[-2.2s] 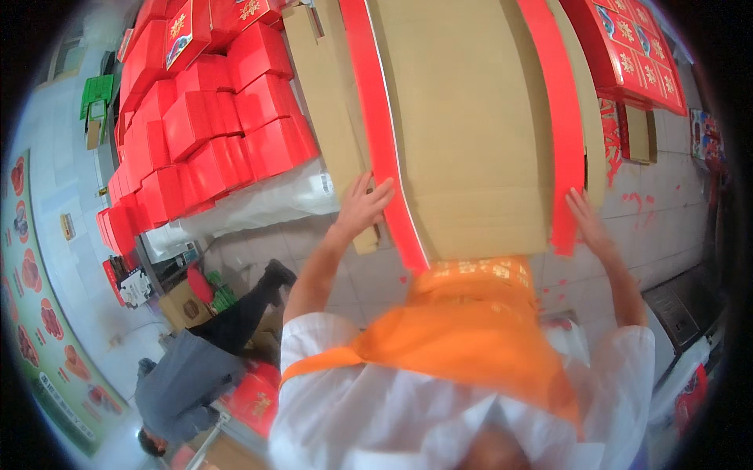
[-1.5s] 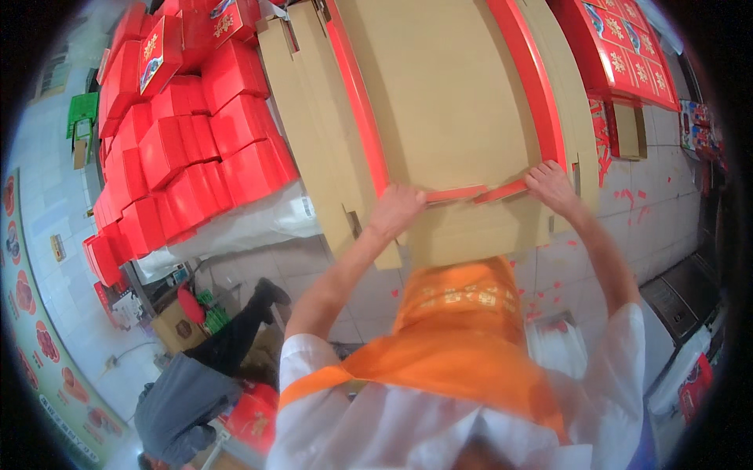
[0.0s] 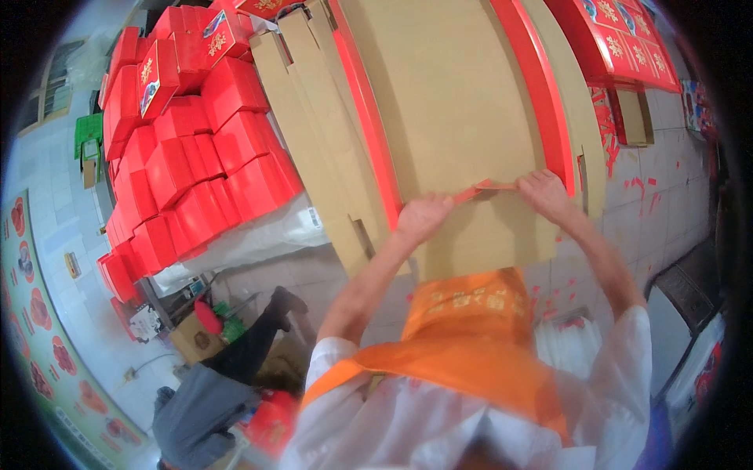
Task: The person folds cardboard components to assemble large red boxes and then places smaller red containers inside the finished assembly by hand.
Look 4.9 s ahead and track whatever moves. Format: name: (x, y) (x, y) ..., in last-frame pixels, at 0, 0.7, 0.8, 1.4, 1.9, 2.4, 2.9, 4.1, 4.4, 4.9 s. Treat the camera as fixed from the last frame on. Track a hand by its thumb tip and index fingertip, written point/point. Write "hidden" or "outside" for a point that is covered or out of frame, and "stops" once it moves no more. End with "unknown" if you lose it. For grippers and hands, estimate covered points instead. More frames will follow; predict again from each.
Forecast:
large red and brown cardboard tray: (453, 88) (441, 104) (440, 103) (440, 106) (448, 89) (426, 92) (433, 98) (436, 127) (439, 134) (444, 155)
left hand: (440, 210)/(441, 206) (491, 216)/(483, 201) (492, 213)/(485, 199) (487, 210)/(495, 204) (501, 210)/(510, 203) (474, 222)/(475, 198) (448, 222)/(451, 207) (448, 287)/(438, 263) (347, 104)/(316, 97) (370, 107)/(362, 108)
right hand: (525, 191)/(525, 187) (522, 201)/(522, 196) (523, 200)/(521, 194) (533, 262)/(524, 256) (530, 226)/(517, 214) (522, 209)/(506, 190) (526, 195)/(517, 184) (528, 260)/(514, 232) (512, 39)/(523, 27) (484, 60)/(480, 57)

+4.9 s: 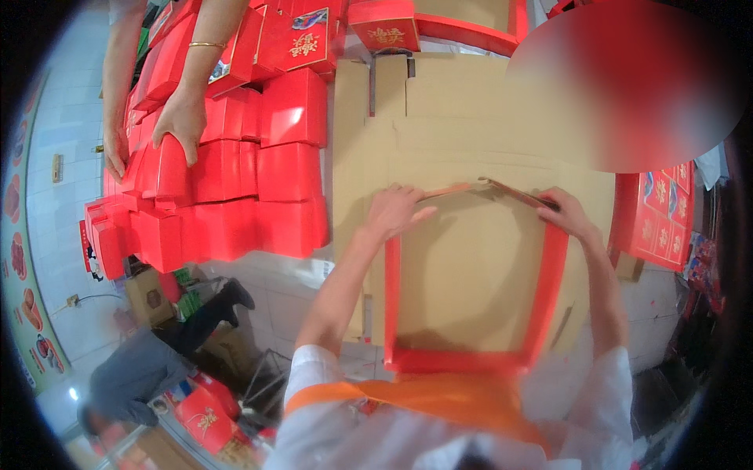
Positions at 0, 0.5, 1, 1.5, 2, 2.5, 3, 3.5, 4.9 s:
left hand: (432, 206)/(421, 197) (455, 206)/(444, 201) (449, 196)/(445, 192) (448, 203)/(446, 201) (480, 206)/(480, 191) (493, 206)/(489, 197) (494, 211)/(492, 208) (487, 216)/(492, 207) (432, 208)/(437, 195)
right hand: (542, 206)/(540, 198) (520, 197)/(525, 192) (524, 200)/(526, 197) (519, 205)/(520, 204) (519, 209)/(508, 199) (516, 210)/(513, 192) (512, 148)/(515, 127) (523, 210)/(513, 195) (545, 215)/(540, 196)

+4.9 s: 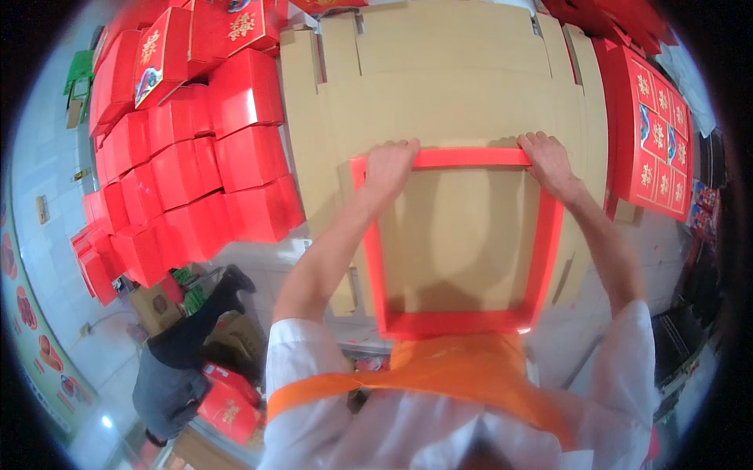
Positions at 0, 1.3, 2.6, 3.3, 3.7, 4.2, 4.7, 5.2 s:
large red and brown cardboard tray: (455, 241) (456, 239) (449, 233) (451, 228) (455, 231) (440, 221) stops
left hand: (403, 166)/(406, 151) (366, 171)/(360, 155) (534, 184)/(536, 167) (449, 232)/(446, 204) (357, 302)/(358, 292) (383, 292)/(370, 289) (375, 296)/(348, 298) (384, 306)/(385, 296)
right hand: (531, 160)/(523, 140) (546, 162)/(557, 140) (539, 212)/(552, 193) (536, 199)/(557, 183) (531, 290)/(541, 274) (508, 295)/(524, 277) (524, 289)/(514, 279) (509, 297)/(514, 285)

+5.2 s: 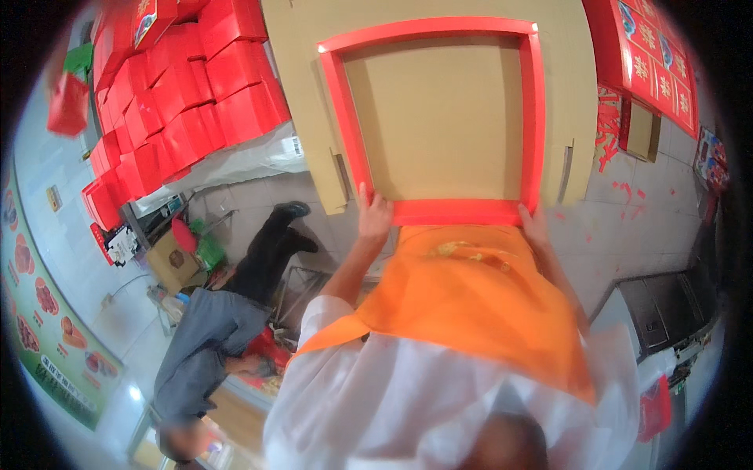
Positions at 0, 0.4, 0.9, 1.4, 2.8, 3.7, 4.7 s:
left hand: (384, 211)/(384, 201) (394, 210)/(391, 198) (501, 226)/(513, 199) (506, 223)/(512, 192) (444, 64)/(424, 44) (437, 73)/(418, 50) (450, 72)/(428, 53)

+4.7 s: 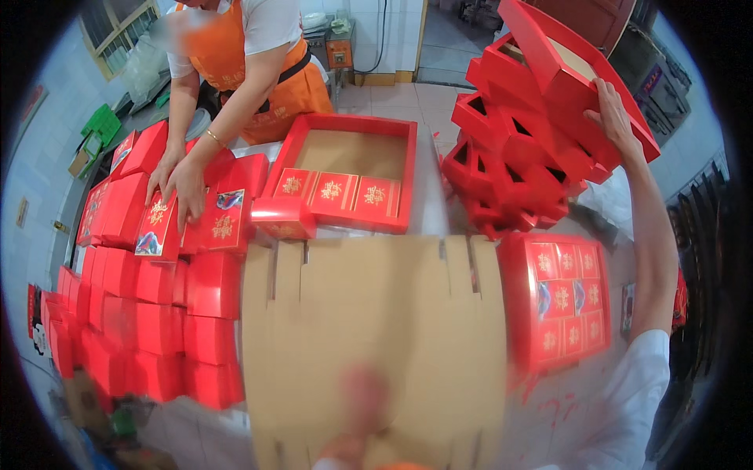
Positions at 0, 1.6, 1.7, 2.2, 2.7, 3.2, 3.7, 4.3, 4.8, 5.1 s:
large red and brown cardboard tray: (571, 73) (688, 380) (688, 380) (688, 380) (688, 380) (688, 380) hidden hidden hidden hidden
large red and brown cardboard tray: (376, 347) (375, 371) (380, 371) (401, 372) (381, 365) (384, 373) (382, 380) (382, 377) (382, 368) (382, 362)
left hand: (385, 386)/(369, 369) (273, 439)/(268, 439) (285, 442)/(278, 433) (339, 439)/(310, 416) (322, 424)/(286, 407) (323, 427)/(317, 408) (292, 459)/(310, 451) (308, 453)/(308, 443) (339, 455)/(334, 451) (344, 455)/(340, 450)
right hand: (594, 112)/(594, 77) (501, 403)/(501, 392) (505, 403)/(507, 389) (477, 413)/(489, 389) (462, 414)/(479, 394) (455, 433)/(469, 411) (455, 429)/(465, 408) (471, 455)/(457, 444) (459, 459)/(450, 450) (428, 458)/(428, 454)

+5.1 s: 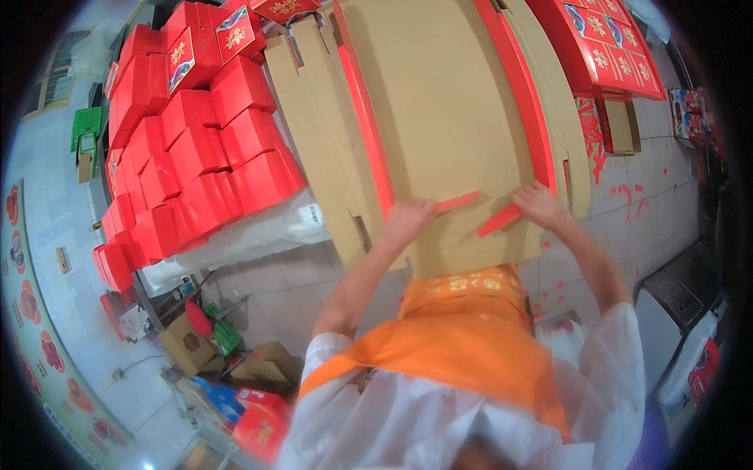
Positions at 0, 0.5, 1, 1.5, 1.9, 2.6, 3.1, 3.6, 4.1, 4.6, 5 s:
large red and brown cardboard tray: (441, 106) (449, 103) (450, 102) (453, 105) (452, 104) (456, 107) (458, 107) (458, 106) (458, 115) (452, 118) (452, 118)
left hand: (431, 216)/(425, 210) (437, 213)/(437, 209) (436, 211)/(437, 207) (437, 215)/(437, 210) (437, 216)/(438, 212) (438, 218)/(442, 210) (439, 218)/(442, 211) (440, 217)/(443, 211) (445, 225)/(446, 219) (471, 220)/(479, 212) (472, 218)/(476, 210)
right hand: (523, 209)/(522, 202) (521, 199)/(526, 191) (519, 200)/(525, 193) (516, 201)/(518, 194) (514, 200)/(517, 193) (516, 200)/(518, 194) (518, 208)/(516, 202) (518, 212)/(513, 205) (516, 216)/(510, 210) (558, 235)/(564, 229) (523, 253)/(529, 236)

